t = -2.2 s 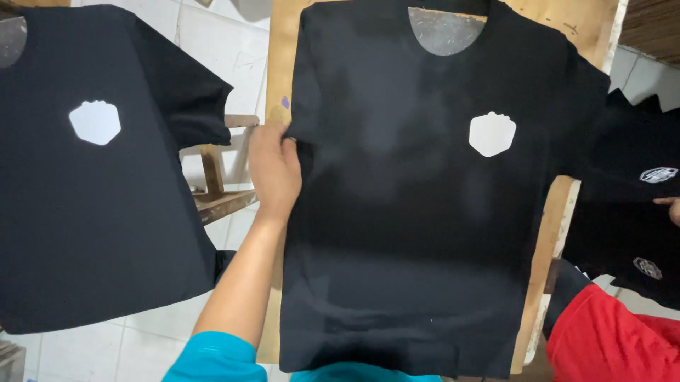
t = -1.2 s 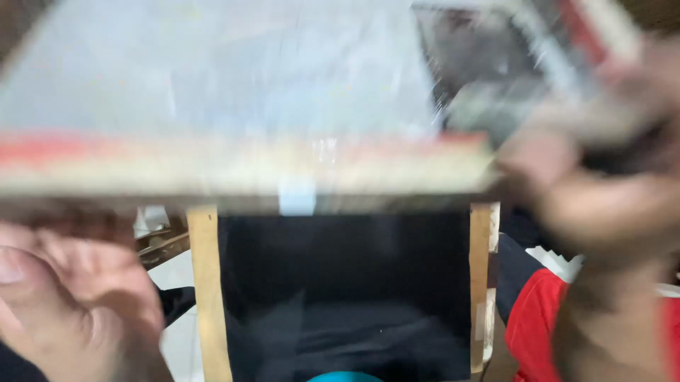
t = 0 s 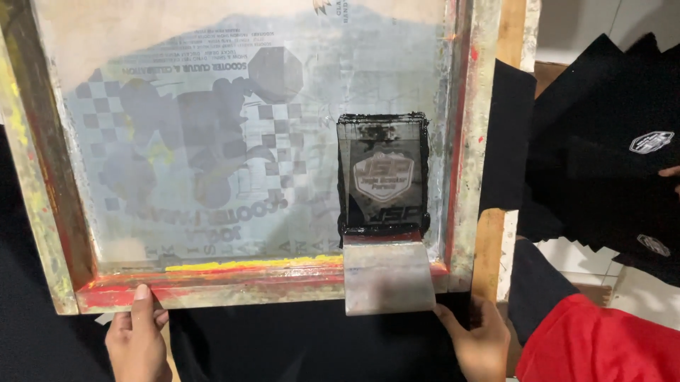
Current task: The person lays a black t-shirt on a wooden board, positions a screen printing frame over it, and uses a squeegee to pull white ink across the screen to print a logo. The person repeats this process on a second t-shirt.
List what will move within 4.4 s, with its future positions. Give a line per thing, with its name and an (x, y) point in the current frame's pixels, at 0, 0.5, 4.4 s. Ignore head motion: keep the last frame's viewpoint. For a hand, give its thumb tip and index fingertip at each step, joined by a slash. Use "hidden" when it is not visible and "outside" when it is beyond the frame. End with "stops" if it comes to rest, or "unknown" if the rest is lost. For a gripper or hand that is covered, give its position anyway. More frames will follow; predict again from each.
left hand: (139, 288)/(154, 309) (140, 294)/(154, 322) (139, 297)/(143, 323)
right hand: (438, 306)/(461, 303) (441, 301)/(474, 325) (439, 309)/(457, 320)

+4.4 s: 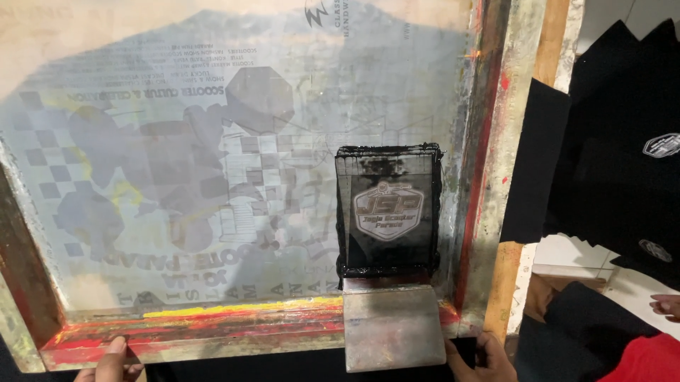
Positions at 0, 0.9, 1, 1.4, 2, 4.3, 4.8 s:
left hand: (116, 339)/(122, 367) (123, 338)/(138, 362) (122, 340)/(137, 355) (112, 338)/(120, 360) (111, 337)/(118, 360) unknown
right hand: (443, 339)/(461, 352) (445, 342)/(458, 349) (445, 341)/(458, 346) (443, 339)/(455, 341) (444, 340)/(459, 341) stops

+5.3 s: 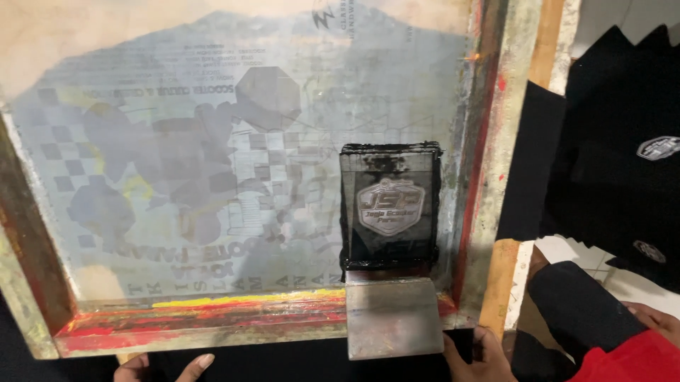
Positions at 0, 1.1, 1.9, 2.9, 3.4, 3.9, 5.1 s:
wooden screen printing frame: (250, 149) (258, 145) (251, 145) (241, 138) (247, 143) (253, 147) (247, 146)
left hand: (205, 353)/(146, 361) (204, 350)/(148, 362) (200, 349)/(145, 362) (197, 351)/(142, 361) (199, 350)/(141, 358) (241, 299)/(210, 291) (310, 186)/(316, 139)
right hand: (443, 333)/(455, 338) (442, 336)/(459, 339) (442, 336)/(458, 336) (441, 335)/(455, 341) (471, 315)/(497, 347) (481, 299)/(482, 291) (482, 249)/(483, 240)

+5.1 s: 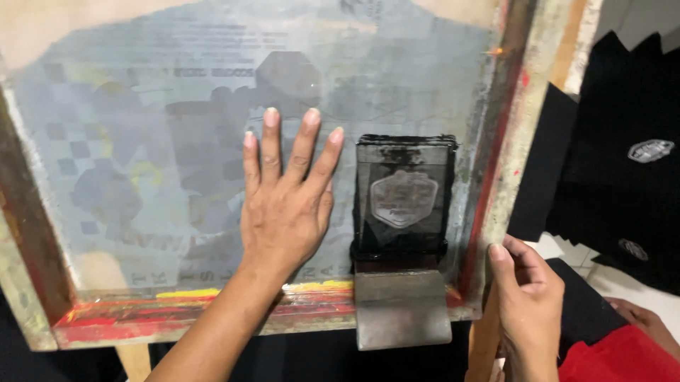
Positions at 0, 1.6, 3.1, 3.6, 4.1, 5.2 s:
right hand: (496, 246)/(495, 237) (549, 79)/(534, 115) (446, 324)/(465, 333) (448, 323)/(468, 334) (447, 327)/(462, 334) (470, 301)/(464, 333)

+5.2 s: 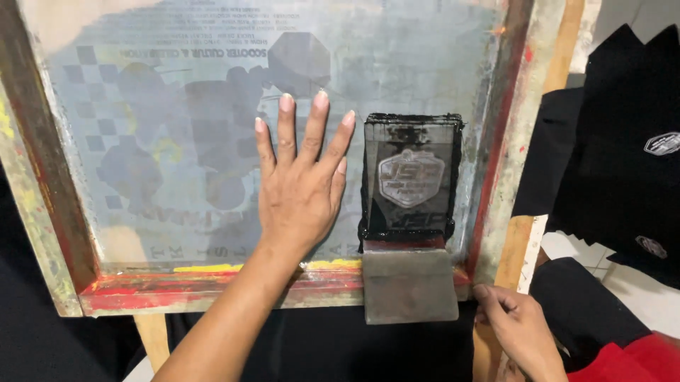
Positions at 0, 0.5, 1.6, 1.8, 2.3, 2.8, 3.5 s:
small metal squeegee: (409, 284) (409, 284) (413, 266) (411, 240) (412, 244) (416, 124) (414, 235)
right hand: (480, 283)/(474, 316) (481, 284)/(487, 319) (437, 287)/(418, 266) (436, 261)/(418, 240) (437, 277)/(413, 242) (450, 141)/(438, 127) (433, 239)/(416, 228)

